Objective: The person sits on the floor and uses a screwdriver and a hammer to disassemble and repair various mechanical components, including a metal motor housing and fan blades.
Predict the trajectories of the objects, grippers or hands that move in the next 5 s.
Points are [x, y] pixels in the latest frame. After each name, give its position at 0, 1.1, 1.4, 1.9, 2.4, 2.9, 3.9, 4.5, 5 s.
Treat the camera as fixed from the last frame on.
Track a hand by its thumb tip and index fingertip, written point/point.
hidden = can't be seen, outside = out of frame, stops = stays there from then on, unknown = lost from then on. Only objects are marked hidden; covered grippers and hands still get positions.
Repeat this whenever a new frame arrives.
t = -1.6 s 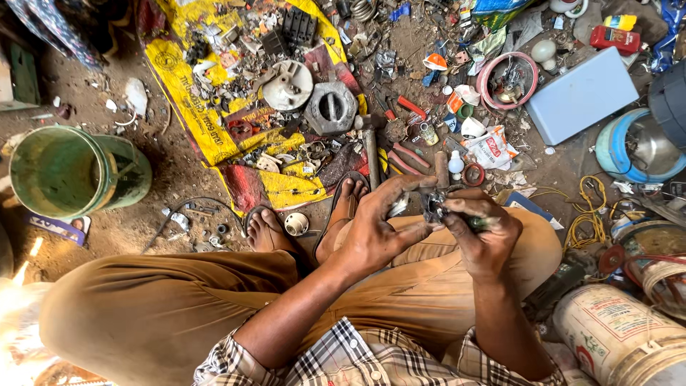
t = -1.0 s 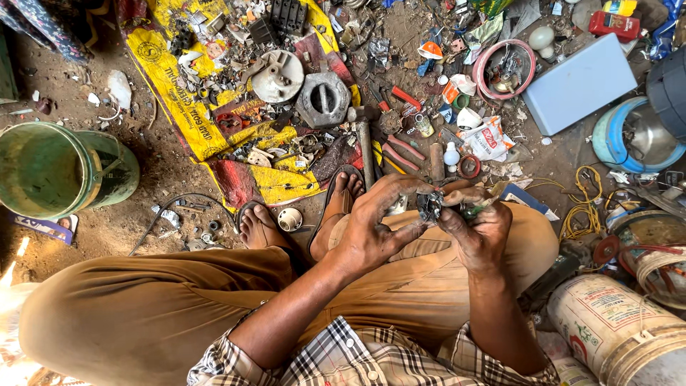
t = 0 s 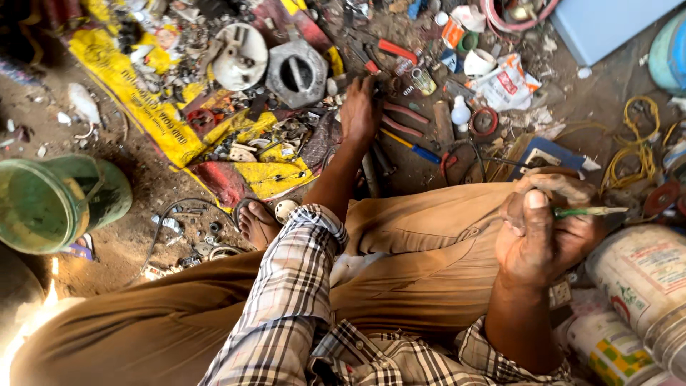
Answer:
green-handled screwdriver: [584, 211] [559, 194] [527, 195] [442, 273] [371, 270] [367, 251] hidden [371, 230] [365, 248]
small black plastic component: [375, 91] [371, 93] [382, 99] [387, 207] [354, 234] [355, 230] [368, 233] [382, 219] [375, 221]
small white electrical switch: hidden hidden [366, 110] [353, 214] [328, 235] [316, 240] [301, 240] [303, 239] [317, 229]
left hand: [382, 100]/[372, 78] [374, 98]/[364, 78] [386, 115]/[380, 90] [383, 232]/[389, 185] [340, 250]/[362, 213] [339, 251]/[347, 210] [326, 233]/[329, 231] [294, 213]/[328, 212] [340, 228]/[343, 224]
right hand: [536, 196]/[540, 187] [511, 191]/[517, 181] [492, 186]/[498, 179] [399, 236]/[410, 192] [358, 257]/[358, 217] [364, 247]/[364, 206] [384, 243]/[369, 204] [389, 235]/[374, 202] [385, 232]/[373, 202]

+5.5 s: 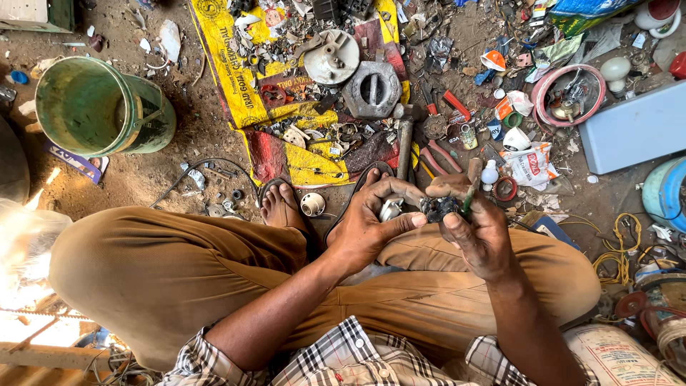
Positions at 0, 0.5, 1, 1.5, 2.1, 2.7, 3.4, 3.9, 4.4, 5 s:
green-handled screwdriver: [467, 199] [469, 197] [474, 205] [483, 192] [473, 173] [397, 170] [348, 168] stops
small black plastic component: [438, 208] [433, 208] [432, 215] [431, 210] [419, 198] [345, 102] [344, 90] hidden hidden hidden
hammer: [406, 137] [406, 137] [406, 137] [406, 137] [406, 137] [406, 137] [394, 90] [369, 92] [375, 97] [394, 92]
left hand: [425, 222]/[419, 207] [419, 217]/[418, 207] [422, 223]/[419, 205] [421, 214]/[424, 196] [419, 215]/[420, 185] [350, 106]/[343, 88] [347, 101]/[338, 84] [342, 104]/[339, 95] [337, 107]/[335, 96] [324, 100]/[324, 95]
right hand: [452, 217]/[438, 190] [450, 210]/[441, 193] [445, 209]/[443, 200] [455, 198]/[453, 193] [459, 179]/[449, 171] [372, 140]/[383, 128] [386, 108]/[397, 108] [365, 109]/[379, 107] [371, 112]/[382, 114] [384, 108]/[388, 110]

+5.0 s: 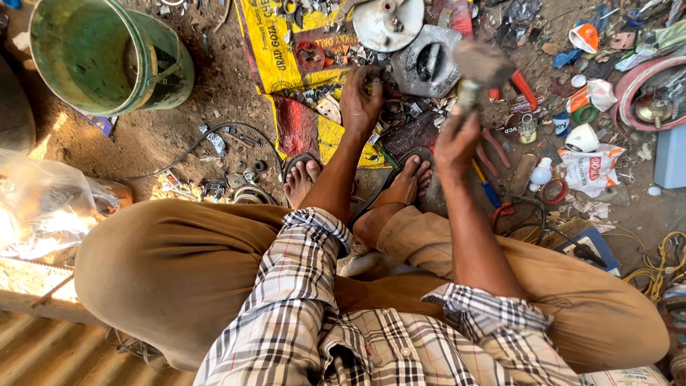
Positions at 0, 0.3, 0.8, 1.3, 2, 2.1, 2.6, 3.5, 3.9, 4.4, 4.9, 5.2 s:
small black plastic component: hidden hidden hidden [439, 57] [676, 147] outside hidden hidden hidden hidden hidden hidden
hammer: [469, 91] [452, 98] [482, 101] [473, 124] stops
hexagonal iron weight: [428, 62] [428, 62] [428, 62] [428, 62] [428, 62] [428, 62] [428, 62] [438, 48] [446, 32] [440, 21] [435, 10] [439, 21]
left hand: [376, 81]/[377, 74] [371, 84]/[373, 77] [368, 81]/[370, 73] [365, 86]/[366, 78] [373, 98]/[378, 83] [367, 89]/[369, 80] [369, 80]/[362, 74] [380, 83]/[376, 74] [374, 87]/[371, 78] [419, 77]/[417, 57] [401, 58]/[400, 53] [385, 52]/[387, 50]
right hand: [453, 108]/[453, 107] [447, 110]/[448, 119] [475, 119]/[489, 110] [431, 57]/[444, 53] [645, 146]/[651, 144] [663, 218]/[663, 218] outside [447, 94]/[447, 62] [447, 69]/[455, 39] unknown

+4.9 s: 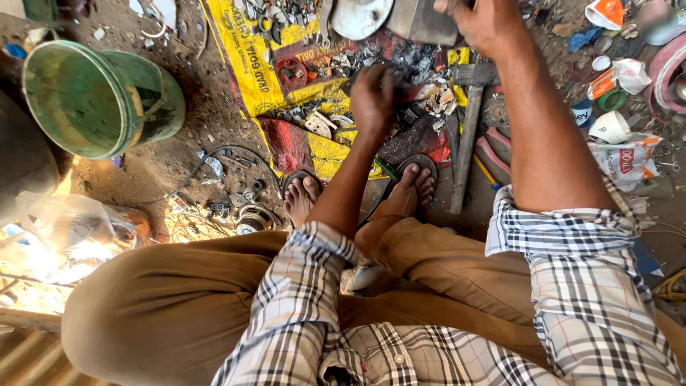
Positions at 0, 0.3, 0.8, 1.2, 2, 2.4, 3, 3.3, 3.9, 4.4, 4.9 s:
small white electrical switch: hidden hidden hidden hidden [394, 251] [391, 253] [408, 318] [404, 321] [413, 319] stops
hexagonal iron weight: [426, 18] [431, 34] [423, 71] stops
small metal ring piece: hidden hidden [451, 136] [551, 130] [542, 107] [541, 106] [460, 325] [456, 332] [460, 325] [455, 320] [454, 314]
left hand: [392, 75]/[391, 68] [365, 84]/[368, 79] [437, 145]/[436, 134] [465, 199]/[463, 175] [418, 251]/[419, 237] [416, 254]/[417, 243] [445, 325]/[450, 310] [439, 330]/[441, 317] [443, 328]/[454, 312] [443, 328]/[453, 312] [440, 321]/[452, 305]
right hand: [435, 10]/outside [429, 69]/[437, 43] [469, 134]/[455, 127] [527, 146]/[529, 135] [538, 118]/[537, 105] [531, 120]/[528, 108] [484, 336]/[484, 313] [478, 342]/[475, 324] [462, 329]/[471, 315] [463, 329]/[467, 315] [469, 326]/[462, 323]

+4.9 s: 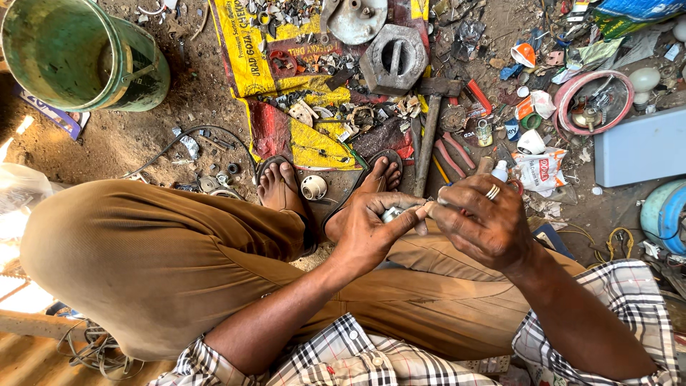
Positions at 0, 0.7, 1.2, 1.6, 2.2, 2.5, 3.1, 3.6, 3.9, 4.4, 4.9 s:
green-handled screwdriver: [358, 158] [358, 158] [358, 158] [358, 158] [358, 158] [358, 158] [358, 158] [371, 148] [381, 142] [403, 159] [440, 187]
small white electrical switch: [392, 214] [394, 219] [391, 212] [396, 207] [378, 202] [373, 196] [337, 180] [335, 159] [360, 166] [389, 185] [379, 201]
left hand: [420, 209]/[429, 200] [424, 218]/[431, 209] [417, 205]/[424, 199] [387, 179]/[424, 171] [384, 181]/[396, 159] [378, 172]/[388, 161] [322, 150]/[360, 144] [318, 138]/[340, 119] [346, 148]/[366, 125] [373, 163]/[386, 153] [366, 175]/[408, 147]
right hand: [443, 216]/[439, 206] [445, 204]/[445, 197] [442, 208]/[439, 194] [532, 203]/[529, 189] [587, 322]/[589, 320] [626, 321]/[629, 321] [518, 134]/[520, 117] [359, 153]/[361, 143] [384, 157]/[379, 141] [391, 200]/[407, 169] [411, 189]/[421, 166]

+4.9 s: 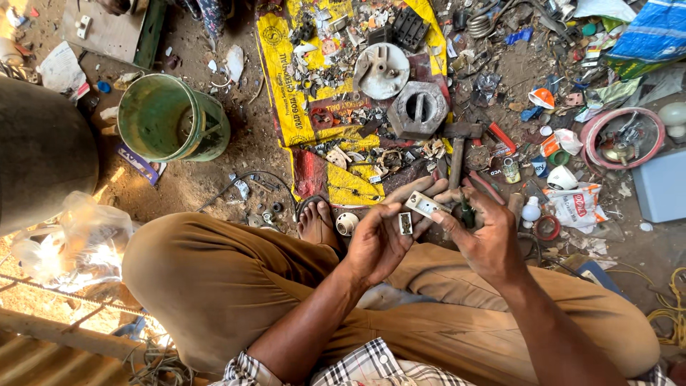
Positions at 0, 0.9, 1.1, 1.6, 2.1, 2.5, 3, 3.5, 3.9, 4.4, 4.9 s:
green-handled screwdriver: [463, 212] [461, 212] [442, 226] [425, 230] [450, 210] [459, 223] [465, 227] [464, 220] [461, 227] [451, 228] [443, 225]
small white electrical switch: [406, 223] [420, 201] [403, 200] [397, 206] [409, 208] [412, 208] [410, 212] [404, 212] [401, 212] stops
left hand: [394, 200]/[431, 177] [409, 203]/[418, 185] [392, 196]/[403, 184] [378, 195]/[387, 182] [402, 207]/[409, 195] [410, 209]/[419, 195] [409, 213]/[421, 200] [403, 213]/[418, 200] [400, 212]/[416, 199] [402, 213]/[415, 199] [406, 217]/[411, 199]
right hand: [437, 215]/[445, 195] [432, 214]/[438, 195] [416, 221]/[425, 203] [403, 231]/[406, 212] [426, 217]/[422, 205] [430, 224]/[439, 202] [435, 226]/[441, 209] [457, 229]/[456, 199] [462, 233]/[461, 214] [458, 237]/[454, 216] [454, 240]/[451, 219]

